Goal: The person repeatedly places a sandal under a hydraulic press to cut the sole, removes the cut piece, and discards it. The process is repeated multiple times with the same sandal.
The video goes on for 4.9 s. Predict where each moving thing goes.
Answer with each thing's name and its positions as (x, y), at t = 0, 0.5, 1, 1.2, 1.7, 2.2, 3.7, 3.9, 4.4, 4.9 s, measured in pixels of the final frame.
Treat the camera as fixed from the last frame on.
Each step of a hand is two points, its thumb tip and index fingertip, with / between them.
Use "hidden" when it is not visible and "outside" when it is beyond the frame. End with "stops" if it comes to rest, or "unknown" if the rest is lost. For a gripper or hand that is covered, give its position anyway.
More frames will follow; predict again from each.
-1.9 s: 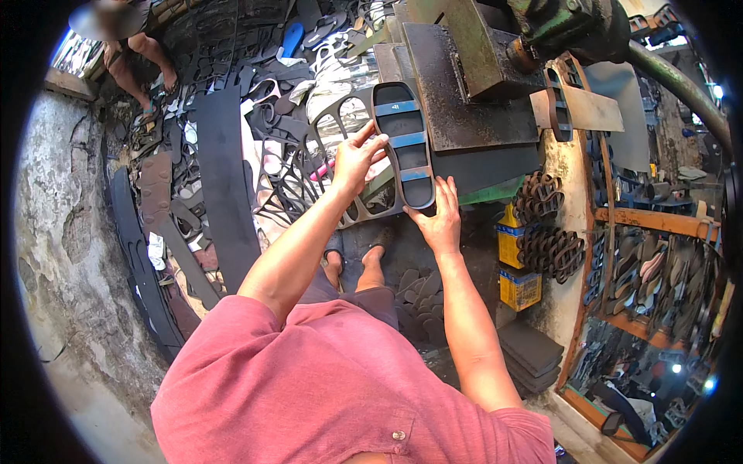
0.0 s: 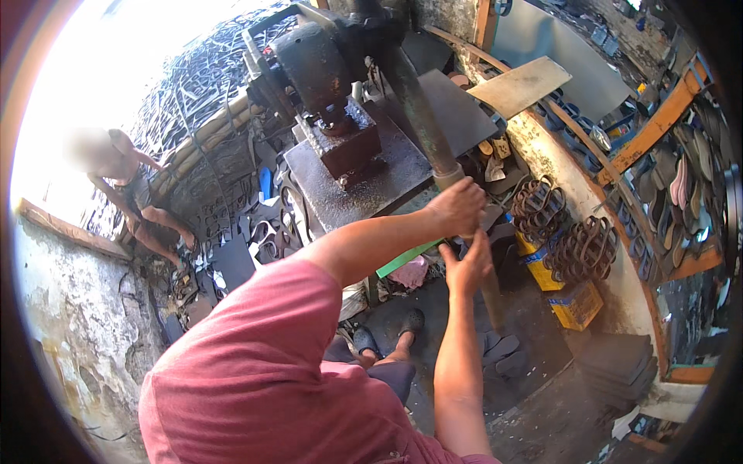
sole-shaped metal cutting die with blue crossbars: hidden hidden (306, 276) (268, 269) (382, 283) (330, 300) (419, 131) stops
sole-shaped metal cutting die with blue crossbars: (462, 110) (462, 110) (462, 110) (462, 110) (462, 110) (462, 110) (412, 168) (293, 251) (329, 242) (337, 239)
black rubber sheet with sole-shaped holes: (435, 116) (432, 141) (376, 251) (379, 248) (371, 237) (371, 237) (361, 257) (330, 270) (378, 244) (380, 243)
long metal press lever: (427, 133) (404, 86) outside stops
left hand: (468, 228)/(473, 212) (343, 251)/(342, 245) (294, 260)/(292, 261) (269, 265)/(261, 251) (391, 313)/(354, 270) (347, 327)/(311, 281) (317, 268)/(321, 266) (320, 268)/(325, 265) (332, 233)/(331, 230) (336, 236)/(332, 221)

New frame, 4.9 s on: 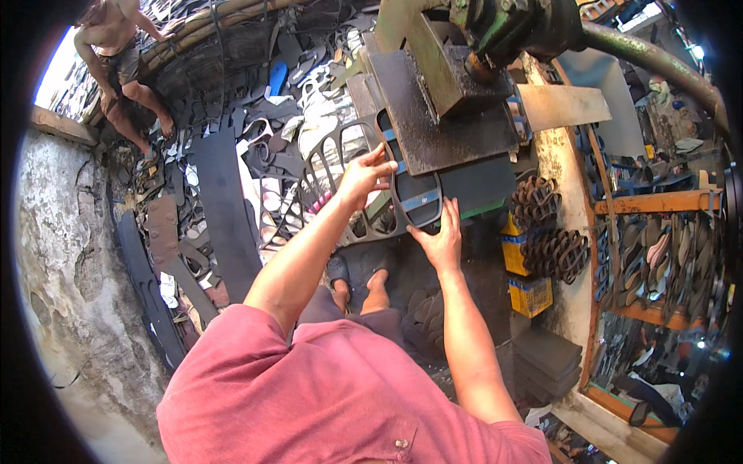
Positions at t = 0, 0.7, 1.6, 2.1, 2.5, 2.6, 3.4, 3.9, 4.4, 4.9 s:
sole-shaped metal cutting die with blue crossbars: (411, 174) (430, 185) hidden hidden hidden hidden (355, 193) (474, 239) (487, 325) (511, 276)
black rubber sheet with sole-shaped holes: (447, 191) (461, 183) (647, 134) (647, 134) (534, 110) (520, 105) (422, 201) (449, 170) stops
long metal press lever: (662, 64) (662, 64) (693, 76) (544, 119) (641, 155) (633, 94) hidden hidden hidden hidden
black rubber sole cutout: hidden hidden hidden hidden hidden hidden hidden (440, 218) (427, 293) hidden
right hand: (412, 229)/(444, 199) (437, 220)/(455, 196) (694, 106)/(704, 104) (515, 221)/(534, 223) (654, 283)/(672, 279) (651, 263)/(669, 254) (432, 204)/(440, 177) (436, 216)/(447, 209) (456, 316)/(447, 312) (415, 280)/(463, 262)

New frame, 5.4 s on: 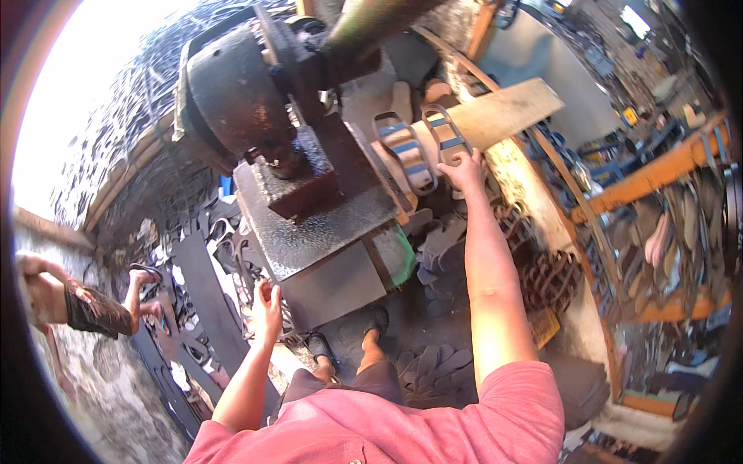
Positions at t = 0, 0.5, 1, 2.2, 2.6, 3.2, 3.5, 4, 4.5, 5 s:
sole-shaped metal cutting die with blue crossbars: (447, 137) (404, 190) (275, 273) (332, 266) hidden hidden hidden hidden (224, 292) (425, 178)
black rubber sheet with sole-shaped holes: (329, 288) (316, 295) (324, 293) (342, 269) (379, 185) (336, 218) (311, 238) (270, 272) (226, 343) (316, 299)
long metal press lever: (377, 21) (377, 21) (377, 21) (377, 21) (377, 21) (439, 79) (407, 167) (437, 97) outside outside
left hand: (278, 288)/(267, 280) (276, 284)/(273, 280) (274, 279)/(278, 275) (258, 262)/(262, 258) (211, 208)/(206, 195) (644, 276)/(633, 235) (435, 296)/(455, 282) (299, 288)/(288, 282) (239, 284)/(217, 268) (298, 290)/(283, 279)
right hand: (438, 161)/(456, 155) (406, 235)/(425, 219) (287, 309)/(297, 291) (354, 278)/(373, 247) (365, 240)/(384, 224) (631, 253)/(654, 247) (431, 292)/(461, 283) unknown

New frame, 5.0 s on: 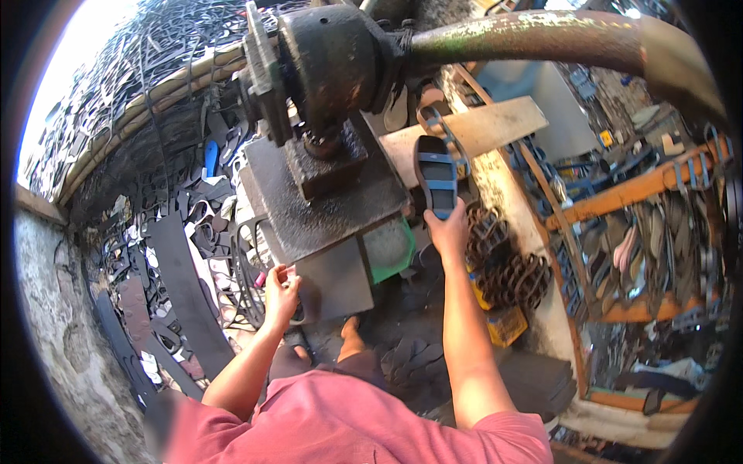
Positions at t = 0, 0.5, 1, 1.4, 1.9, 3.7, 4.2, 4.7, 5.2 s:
sole-shaped metal cutting die with blue crossbars: (437, 177) (413, 159) stops
sole-shaped metal cutting die with blue crossbars: (448, 137) (447, 151) (262, 279) (295, 265) (314, 274) hidden (312, 284) (157, 354) hidden
black rubber sheet with sole-shaped holes: (325, 282) (324, 284) (264, 295) (265, 282) (276, 279) (295, 273) (329, 281) (199, 319) outside
long metal press lever: (580, 37) (580, 37) (580, 37) (580, 37) (580, 37) (499, 245) (544, 120) (557, 50) (557, 50)
left hand: (299, 274)/(281, 262) (288, 269)/(288, 265) (273, 281)/(276, 274) (296, 250)/(285, 229) (297, 244)/(288, 221) (356, 311)/(359, 284) (291, 262)/(262, 252) (151, 343)/(158, 308) unknown
right hand: (425, 213)/(457, 200) (450, 171)/(453, 175) (283, 318)/(301, 303) (320, 310)/(351, 274) (345, 296)/(363, 270) (504, 319)/(551, 316) unknown

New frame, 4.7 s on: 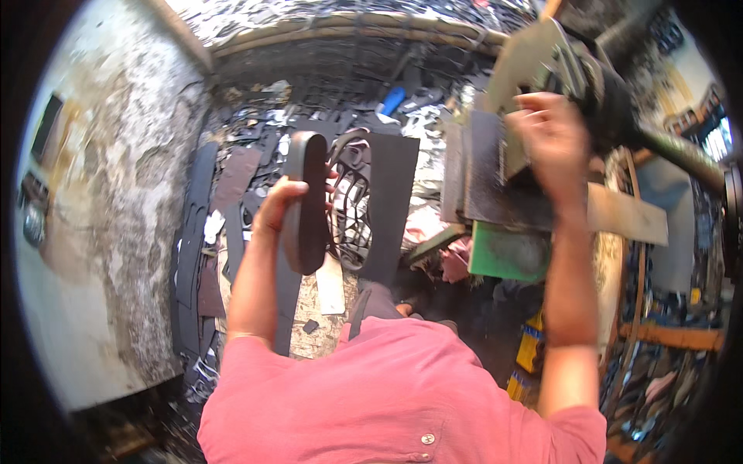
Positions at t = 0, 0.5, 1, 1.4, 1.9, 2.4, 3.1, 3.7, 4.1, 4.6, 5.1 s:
sole-shaped metal cutting die with blue crossbars: (305, 202) (113, 363) (234, 257) (426, 171) (613, 226) hidden hidden hidden hidden hidden hidden
black rubber sheet with sole-shaped holes: (377, 203) (144, 323) hidden hidden hidden hidden hidden hidden hidden hidden hidden
long uncut black rubber sheet: (286, 296) (286, 296) (286, 296) (286, 296) (286, 296) (286, 296) (294, 199) (247, 120) (265, 111) (412, 92) (443, 255)
left hand: (305, 190)/(326, 171) (124, 376)/(134, 356) (208, 246)/(222, 246) (443, 147)/(428, 147) (329, 239)/(314, 222) (276, 352)/(254, 345) (325, 211)/(308, 196) (234, 212)/(246, 203) (258, 234)/(303, 236) (258, 233)/(265, 222) (285, 228)/(293, 220)
right hand: (518, 130)/(524, 100) (258, 256)/(260, 245) unknown

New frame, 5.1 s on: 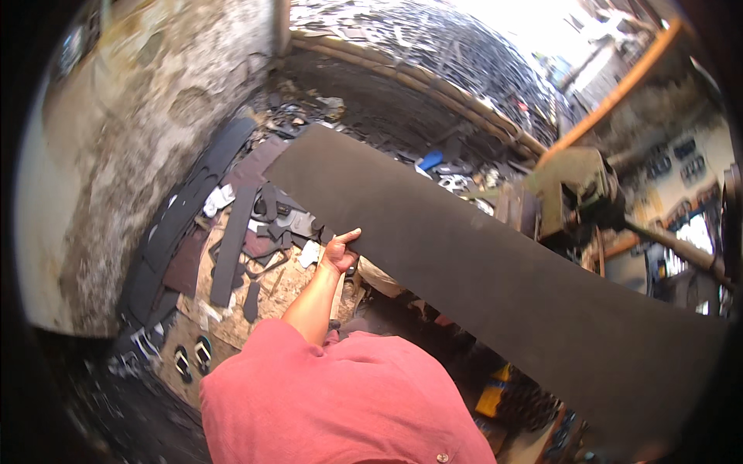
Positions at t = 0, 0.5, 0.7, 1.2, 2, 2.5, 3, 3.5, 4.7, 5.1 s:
sole-shaped metal cutting die with blue crossbars: (568, 263) (568, 263) (568, 263) (566, 287) (561, 332) (593, 285) (573, 270) (536, 215) (517, 243) (515, 246)
sole-shaped metal cutting die with blue crossbars: hidden (577, 274) (577, 274) (572, 300) (559, 346) (598, 296) (579, 279) (588, 250) stops
long uncut black rubber sheet: (488, 278) (530, 322) (551, 303) (572, 283) (573, 276) (578, 270) (574, 271) (568, 252) (576, 257) (575, 263)
left hand: (357, 228)/(363, 224) (307, 192)/(316, 194) (298, 186)/(306, 185) (291, 233)/(295, 229) (442, 239)/(444, 238) (462, 255)/(461, 256) (462, 233)/(455, 232) (469, 229)/(468, 229) (499, 242)/(491, 231) (497, 243)/(491, 232)

